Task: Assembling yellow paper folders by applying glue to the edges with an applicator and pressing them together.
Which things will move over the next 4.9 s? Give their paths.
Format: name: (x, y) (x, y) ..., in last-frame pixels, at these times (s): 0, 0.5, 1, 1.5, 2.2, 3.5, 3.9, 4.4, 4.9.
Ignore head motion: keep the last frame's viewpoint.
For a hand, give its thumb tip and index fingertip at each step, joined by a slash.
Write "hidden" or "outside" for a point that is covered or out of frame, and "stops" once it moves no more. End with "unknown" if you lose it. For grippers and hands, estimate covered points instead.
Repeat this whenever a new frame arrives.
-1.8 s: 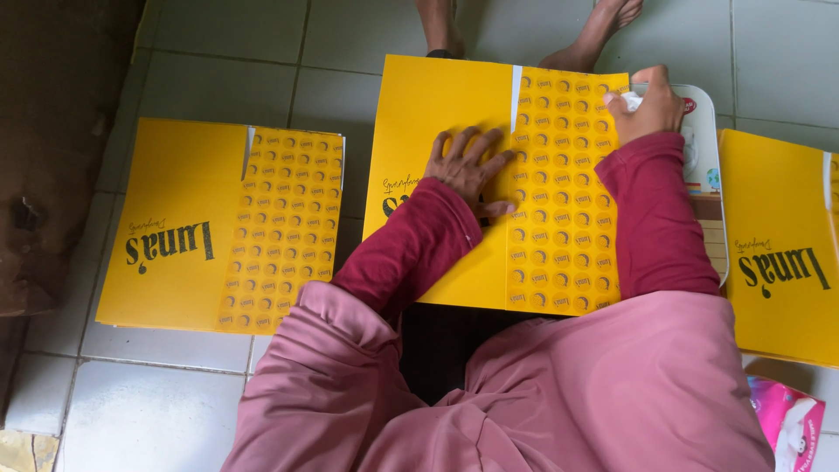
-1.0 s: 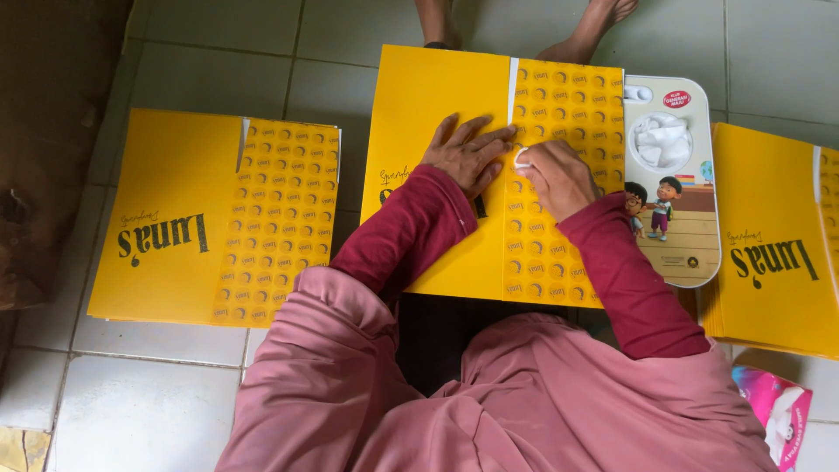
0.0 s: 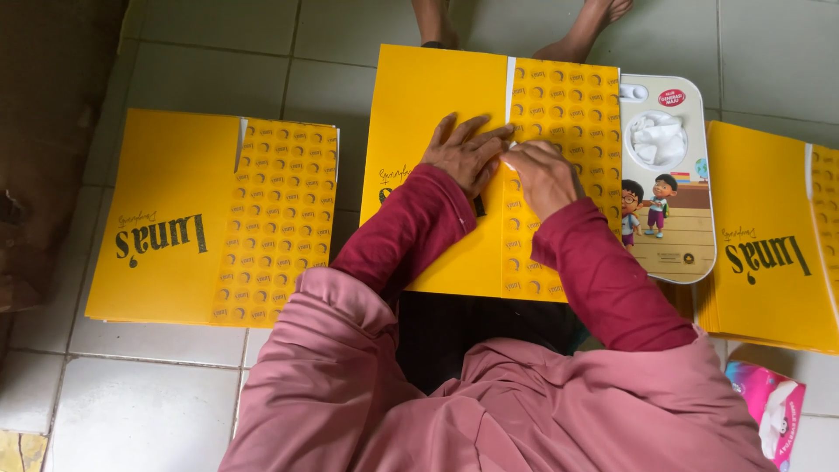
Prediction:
crumpled white tissue wad: (510, 155) (511, 224) (513, 144) (509, 215) (508, 156) (505, 185) (501, 243) (508, 146) (502, 188)
left hand: (495, 159)/(499, 150) (495, 160)/(500, 150) (494, 157)/(502, 144) (490, 158)/(508, 129) (489, 157)/(507, 128) stops
right hand: (517, 162)/(501, 156) (520, 245)/(499, 236) (524, 168)/(502, 153) (523, 239)/(501, 227) (520, 181)/(501, 168) (515, 205)/(499, 197) (510, 249)/(495, 246) (519, 151)/(498, 142) (512, 211)/(496, 200)

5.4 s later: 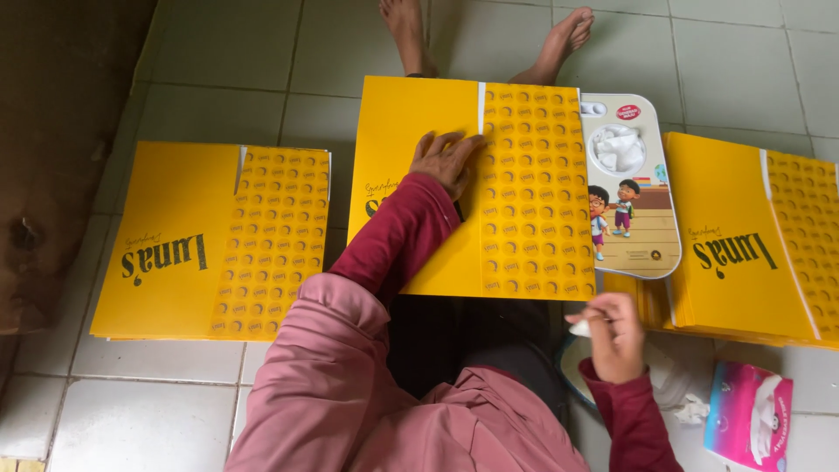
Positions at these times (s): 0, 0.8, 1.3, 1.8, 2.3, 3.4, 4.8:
yellow Luna's paper folder: (471, 189) (480, 201) (356, 213) (240, 246) (239, 246) (203, 250) (203, 250)
bunch of yellow Luna's folders: (763, 239) (763, 239) hidden hidden hidden (777, 255) (538, 170)
crumpled white tissue wad: (582, 328) (606, 337) (508, 338) (339, 361) (341, 360) hidden (598, 366)
left hand: (462, 169)/(482, 141) (359, 269)/(347, 244) (205, 316)/(196, 291) (111, 305)/(115, 298) (121, 309)/(91, 301) (672, 331)/(662, 311) (383, 314)/(381, 286)
right hand: (590, 314)/(590, 306) (621, 287)/(597, 315) (506, 301)/(501, 288) (308, 346)/(323, 341) (312, 339)/(326, 334) (708, 343)/(719, 315) (602, 337)/(637, 308)

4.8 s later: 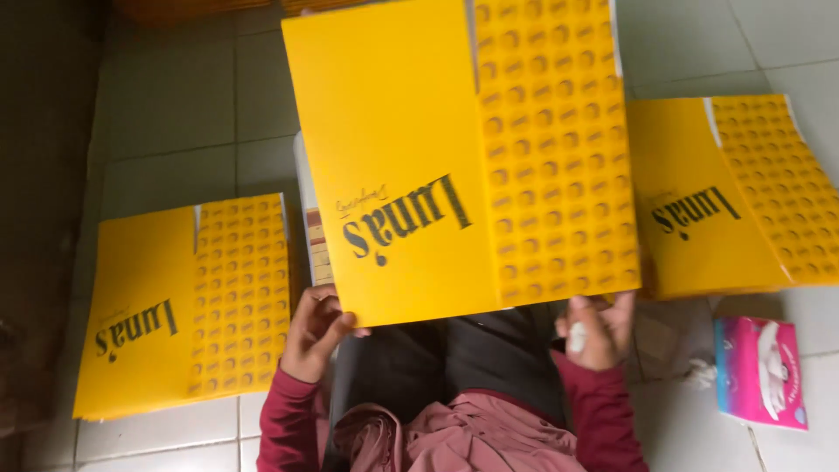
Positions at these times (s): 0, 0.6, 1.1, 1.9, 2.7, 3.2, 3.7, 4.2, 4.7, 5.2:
bunch of yellow Luna's folders: (469, 151) (407, 197) (407, 197) (409, 203) (421, 188) stops
crumpled white tissue wad: (577, 337) (611, 284) (567, 142) stops
thin glue applicator stick: hidden hidden hidden hidden (663, 371) (651, 352) (632, 343) (611, 333) (599, 335) (612, 337)
left hand: (349, 321)/(344, 293) (412, 344)/(422, 322) (400, 330)/(414, 316) (386, 314)/(402, 316) (412, 287)/(415, 278) stops
right hand: (578, 306)/(610, 270) (645, 249)/(654, 237) (588, 165)/(585, 151) (489, 298)/(475, 265) (668, 377)/(672, 366) (659, 364)/(662, 355) (709, 349)/(708, 356) (616, 333)/(620, 330) (604, 333)/(604, 331) (639, 337)/(641, 339)

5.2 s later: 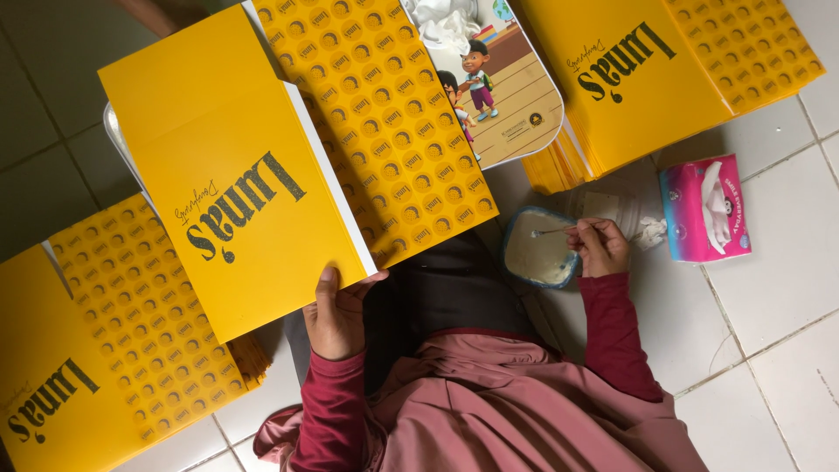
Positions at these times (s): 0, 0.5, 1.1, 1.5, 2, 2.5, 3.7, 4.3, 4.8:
bunch of yellow Luna's folders: (296, 142) (294, 143) (296, 148) (280, 160) (283, 159) (285, 158) stops
thin glue applicator stick: (556, 231) (533, 251) (507, 235) (425, 231) (409, 194) (429, 257) (412, 221) (415, 237) (387, 161)
left hand: (325, 273)/(328, 255) (321, 271)/(327, 253) (347, 276)/(358, 256) (338, 278)/(365, 275) (341, 281)/(363, 273) (343, 278)/(363, 267) (349, 278)/(366, 268) (348, 281)/(367, 270) (352, 285)/(369, 272)
right hand: (581, 224)/(583, 225) (542, 242)/(542, 237) (540, 222)/(548, 206) (444, 220)/(448, 212) (431, 179)/(436, 174) (438, 248)/(441, 242) (429, 207)/(431, 199) (432, 222)/(436, 216) (403, 145)/(405, 138)

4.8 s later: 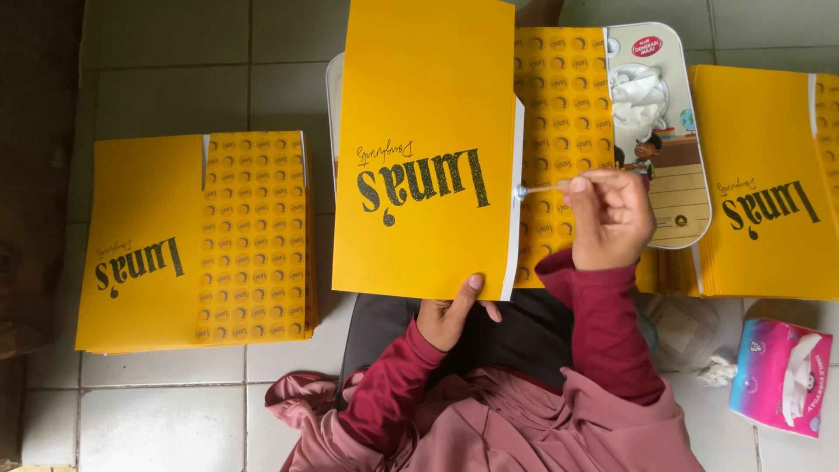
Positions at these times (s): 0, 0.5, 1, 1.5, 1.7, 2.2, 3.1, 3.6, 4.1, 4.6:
thin glue applicator stick: (557, 187) (548, 233) (562, 147) (554, 201) (558, 158) (558, 150) (561, 120) (561, 117) (561, 121) (559, 176)
right hand: (580, 180)/(585, 175) (566, 228)/(573, 224) (579, 139)/(584, 138) (570, 194)/(575, 191) (578, 155)/(580, 146) (576, 148)/(577, 140) (573, 118)/(572, 113) (572, 117)/(570, 109) (572, 123)/(568, 118) (574, 179)/(568, 173)

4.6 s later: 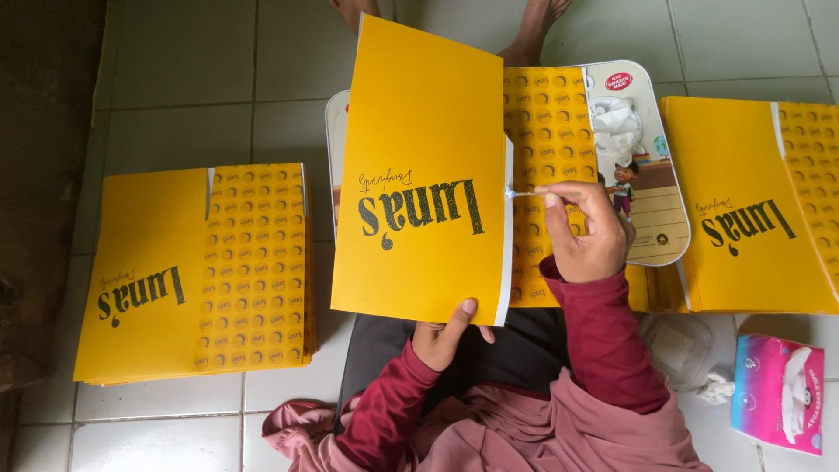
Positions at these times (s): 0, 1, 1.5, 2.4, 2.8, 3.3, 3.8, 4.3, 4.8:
thin glue applicator stick: (541, 194) (539, 280) (536, 308) (556, 329) (534, 320) (525, 308) (525, 308) (529, 305) (526, 301)
left hand: (467, 302)/(489, 302) (467, 304)/(488, 300) (472, 301)/(487, 301) (466, 307)/(483, 297) (456, 295)/(473, 292) stops
right hand: (556, 197)/(549, 191) (551, 282)/(547, 279) (541, 317)/(547, 307) (577, 344)/(597, 333) (547, 330)/(562, 319) (536, 316)/(551, 307) (537, 315)/(556, 307) (543, 307)/(561, 295) (546, 296)/(554, 298)

